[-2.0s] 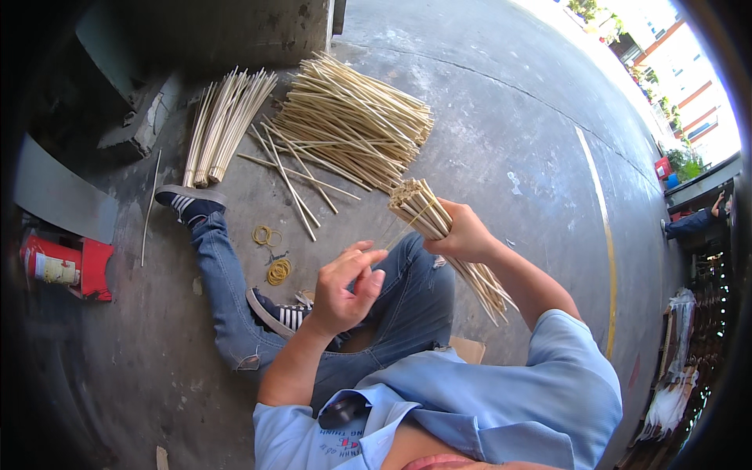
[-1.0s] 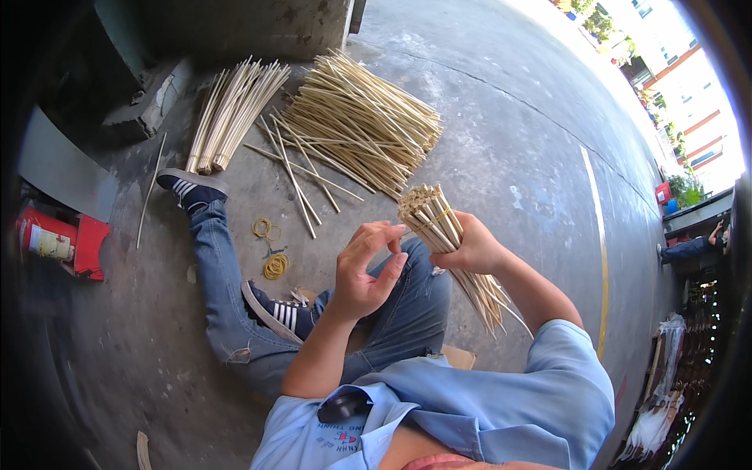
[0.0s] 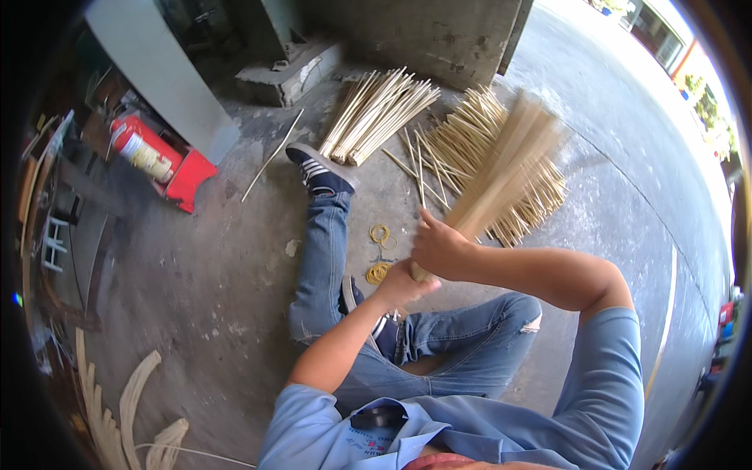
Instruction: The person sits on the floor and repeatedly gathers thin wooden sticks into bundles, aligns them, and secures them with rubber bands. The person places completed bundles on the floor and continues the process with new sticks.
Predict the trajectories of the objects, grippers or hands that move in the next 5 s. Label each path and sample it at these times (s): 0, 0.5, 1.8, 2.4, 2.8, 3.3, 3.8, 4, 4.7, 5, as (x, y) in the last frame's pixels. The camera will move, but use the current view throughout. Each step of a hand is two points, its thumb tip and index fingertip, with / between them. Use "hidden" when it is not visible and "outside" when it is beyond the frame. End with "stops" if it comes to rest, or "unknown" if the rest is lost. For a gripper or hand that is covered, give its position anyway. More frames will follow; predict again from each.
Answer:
rubber-banded bundle of wooden sticks: (488, 188) (353, 84) (349, 107) stops
thick bunch of wooden sticks: hidden hidden (434, 216) (420, 178) (433, 193) (439, 231) (429, 235) (410, 214) (402, 276) (423, 283)
left hand: (436, 286)/(431, 267) (338, 129)/(318, 122) (428, 208)/(438, 214) (437, 205)/(425, 197) (474, 250)/(460, 211) (475, 261)/(466, 229) (461, 261)/(455, 233) (439, 233)/(433, 216) (416, 298)/(414, 285) (431, 309)/(431, 298)
right hand: (433, 263)/(424, 253) (469, 194)/(486, 177) (429, 228)/(454, 217) (416, 211)/(424, 198) (439, 262)/(448, 206) (429, 275)/(446, 218) (417, 275)/(419, 240) (415, 271)/(421, 235) (430, 282)/(418, 292) (442, 268)/(430, 277)

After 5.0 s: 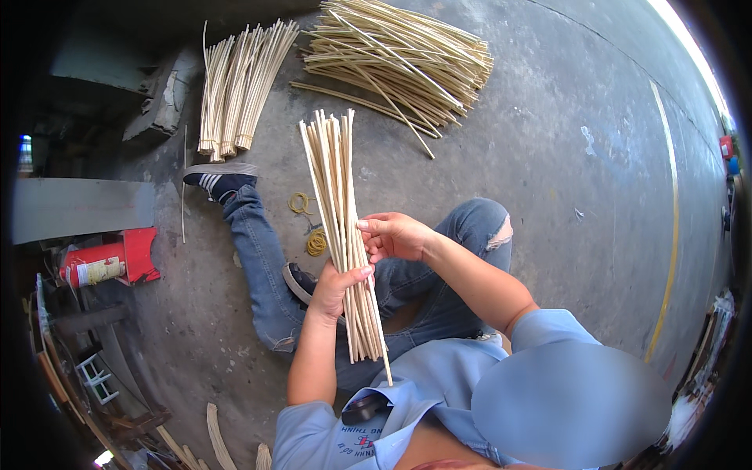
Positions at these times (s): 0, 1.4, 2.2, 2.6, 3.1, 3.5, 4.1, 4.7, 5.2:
thick bunch of wooden sticks: (349, 241) (336, 235) (345, 229) (351, 226) (350, 227) (347, 224) (335, 222) (348, 219) (358, 216)
left hand: (368, 268)/(368, 251) (355, 255)/(358, 245) (359, 253)/(359, 237) (364, 254)/(361, 240) (361, 253)/(357, 231) (358, 251)/(358, 231) (349, 246)/(349, 235) (362, 242)/(359, 229) (366, 244)/(369, 230)
right hand: (361, 216)/(357, 228) (376, 196)/(365, 205) (365, 217)/(367, 220) (361, 218)/(366, 219) (360, 221)/(363, 221) (360, 221)/(357, 223) (380, 195)/(377, 203) (373, 210)/(373, 213) (366, 216)/(368, 220)

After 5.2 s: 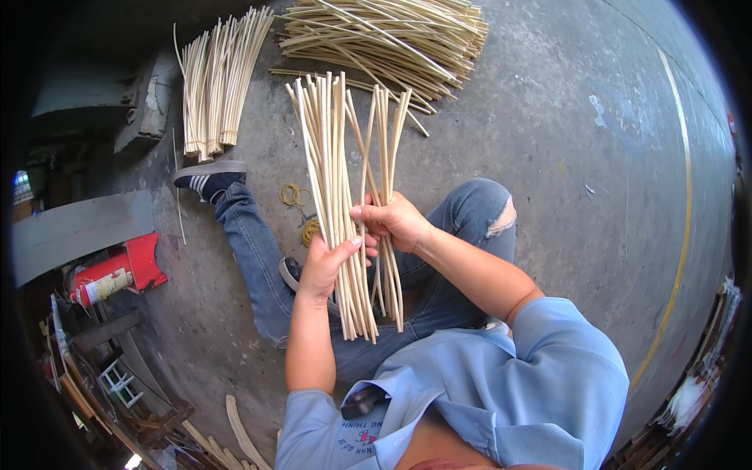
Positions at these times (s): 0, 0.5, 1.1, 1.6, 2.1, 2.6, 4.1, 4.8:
left hand: (357, 239)/(360, 222) (343, 234)/(342, 217) (354, 237)/(353, 223) (349, 236)/(350, 220) (353, 238)/(353, 220) (334, 229)/(337, 223) (355, 232)/(357, 219) (340, 228)/(339, 225)
right hand: (354, 209)/(358, 212) (366, 195)/(363, 203) (354, 210)/(356, 213) (355, 207)/(350, 209) (351, 216)/(357, 217) (356, 205)/(353, 210) (352, 212)/(349, 212) (358, 205)/(354, 206)

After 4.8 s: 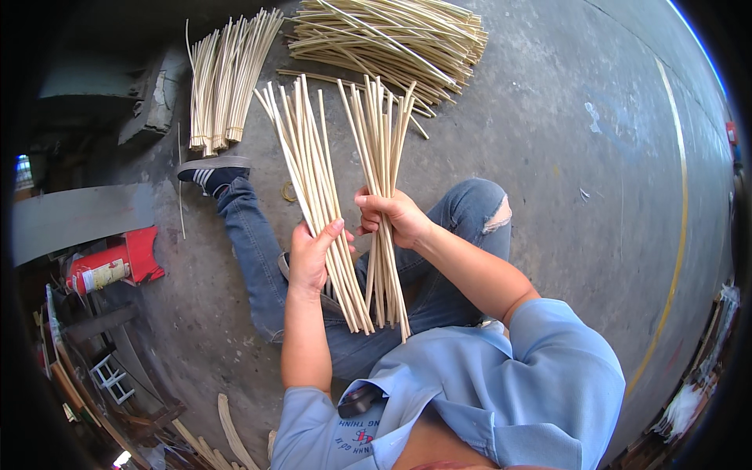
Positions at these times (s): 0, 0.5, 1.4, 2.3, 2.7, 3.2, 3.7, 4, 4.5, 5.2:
thick bunch of wooden sticks: (353, 208) (351, 215) (361, 211) (363, 207) (365, 210) (375, 212) (378, 213) stops
left hand: (341, 220)/(340, 218) (349, 232)/(346, 225) (370, 236)/(363, 225) (352, 223)/(357, 215) (358, 227)/(360, 222) (354, 219)/(357, 220) (348, 220)/(358, 218) (359, 222)/(363, 222) (355, 217)/(361, 220) (359, 221)/(361, 227)
right hand: (359, 198)/(355, 200) (360, 210)/(356, 208) (353, 217)/(351, 213) (366, 207)/(359, 205) (362, 212)/(353, 205) (371, 205)/(369, 202) (368, 199)/(365, 196) (365, 204)/(362, 203) (372, 201)/(367, 197) (364, 201)/(360, 197)

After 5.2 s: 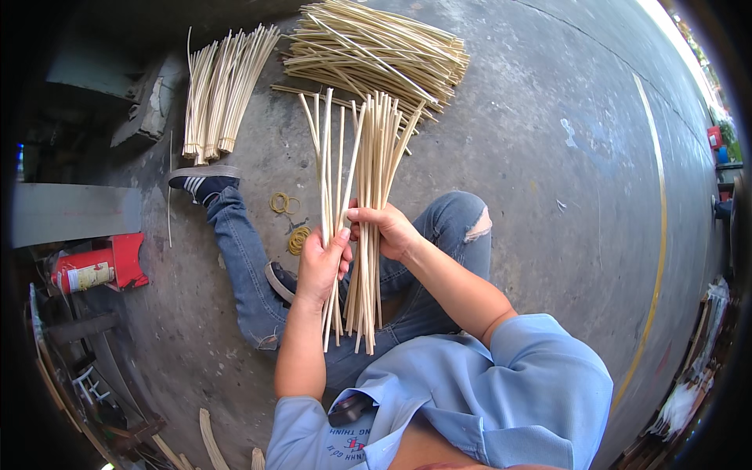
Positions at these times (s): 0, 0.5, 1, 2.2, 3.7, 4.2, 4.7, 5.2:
thick bunch of wooden sticks: (368, 221) (372, 225) (372, 219) (324, 236) (217, 334) (223, 321) stops
single thin wooden stick: hidden hidden hidden (289, 211) hidden (187, 336) (219, 235) (248, 229)
left hand: (345, 230)/(346, 237) (336, 226)/(345, 233) (342, 228)/(349, 237) (289, 223)/(309, 218) (243, 330)/(249, 327) (192, 331)/(200, 329) (224, 226)/(240, 217) (254, 225)/(270, 216)
right hand: (350, 212)/(345, 208) (360, 204)/(357, 204) (359, 206)/(353, 202) (319, 201)/(307, 202) (212, 321)/(207, 301) (376, 129)/(384, 108) (363, 102)/(354, 61) (395, 56)/(397, 46)

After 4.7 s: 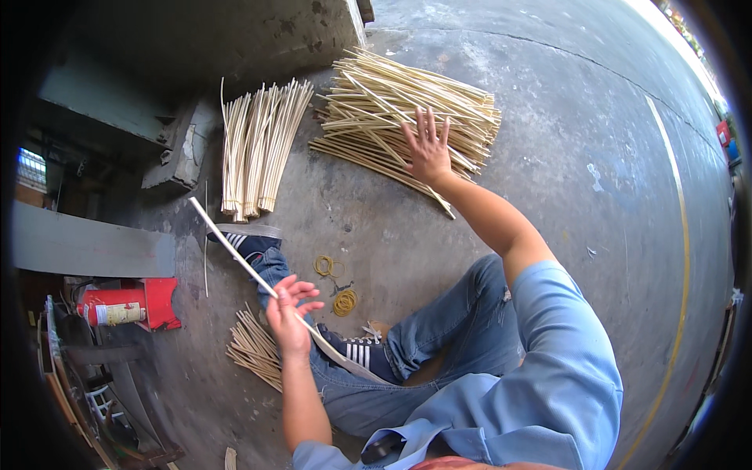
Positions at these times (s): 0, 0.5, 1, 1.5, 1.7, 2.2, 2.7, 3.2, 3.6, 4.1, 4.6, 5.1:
small bunch of wooden sticks: hidden (423, 93) (428, 97) (381, 218) (357, 266) (364, 269) (354, 282) (353, 285) (361, 284) (352, 294) (346, 301) (338, 304)
single thin wooden stick: (273, 294) (301, 287) (334, 285) (347, 291) (341, 294) (297, 318) hidden hidden hidden hidden hidden hidden
left hand: (279, 286)/(293, 276) (308, 285)/(324, 276) (334, 276)/(351, 270) (342, 280)/(360, 271) (342, 289)/(361, 282) (302, 306)/(318, 302) (343, 303)/(353, 301) (340, 303)/(348, 301) (330, 304)/(341, 308) (333, 315)/(338, 295) (333, 319)/(342, 300) (341, 320)/(348, 323)
right hand: (412, 159)/(402, 118) (442, 112)/(443, 101) (453, 121)/(456, 115) (390, 266)/(393, 261) (366, 321)/(365, 309) (367, 315)/(371, 311) (362, 321)/(365, 321) (367, 329)/(375, 327) (369, 300)/(374, 311) (374, 321)/(382, 333) (372, 334)/(382, 344) (371, 345)/(379, 352)

